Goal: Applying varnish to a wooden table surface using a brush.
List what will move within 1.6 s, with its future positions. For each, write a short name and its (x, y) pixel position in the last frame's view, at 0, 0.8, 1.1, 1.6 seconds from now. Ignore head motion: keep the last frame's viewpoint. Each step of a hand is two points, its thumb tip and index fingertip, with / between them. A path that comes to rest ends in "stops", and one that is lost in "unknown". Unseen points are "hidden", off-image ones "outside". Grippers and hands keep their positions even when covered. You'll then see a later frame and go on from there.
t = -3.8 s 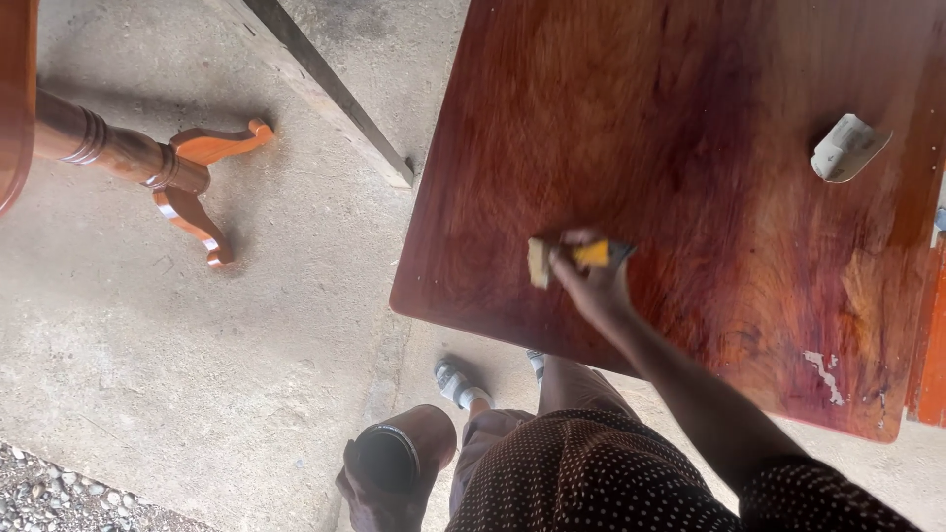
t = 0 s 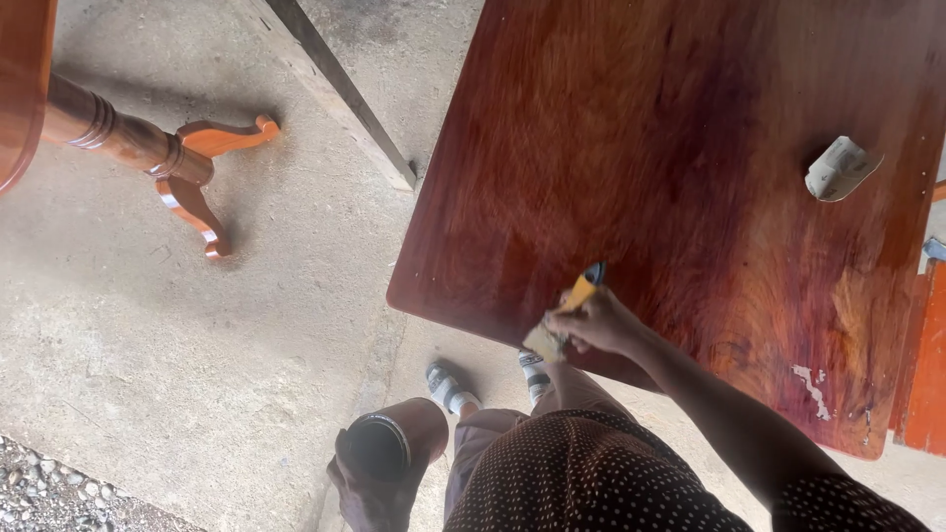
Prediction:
yellow-handled paintbrush: (568, 310) (583, 316) (503, 289) (559, 329)
open varnish can: (392, 443) (394, 461) (395, 461) (380, 470)
left hand: (424, 486)/(336, 463) (428, 468)/(337, 454) (431, 464)/(339, 456) (419, 472)/(326, 468)
right hand: (554, 320)/(554, 322) (570, 330)/(582, 332) (498, 300)/(501, 289) (556, 347)/(561, 337)

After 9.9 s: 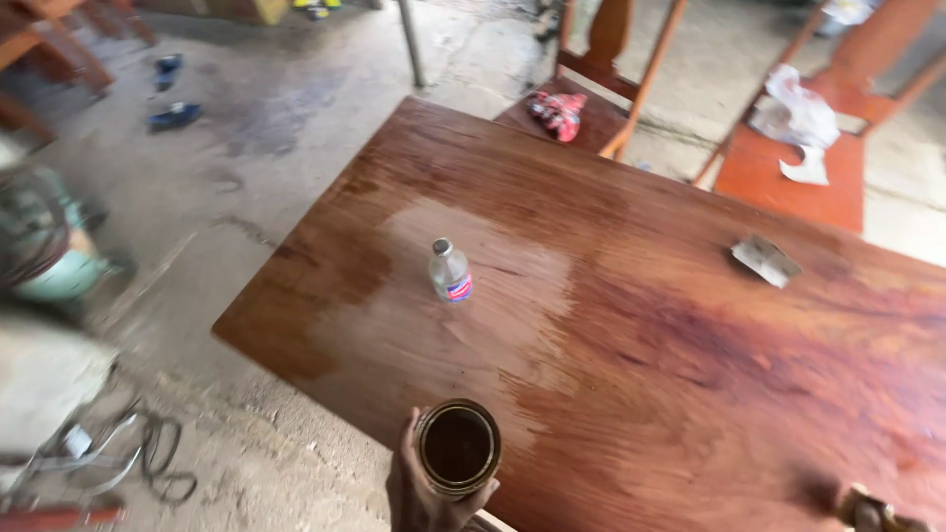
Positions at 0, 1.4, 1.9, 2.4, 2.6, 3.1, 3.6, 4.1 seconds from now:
yellow-handled paintbrush: hidden (424, 484) outside outside outside outside outside (152, 530)
open varnish can: (457, 446) hidden outside outside outside outside (62, 507) (128, 524)

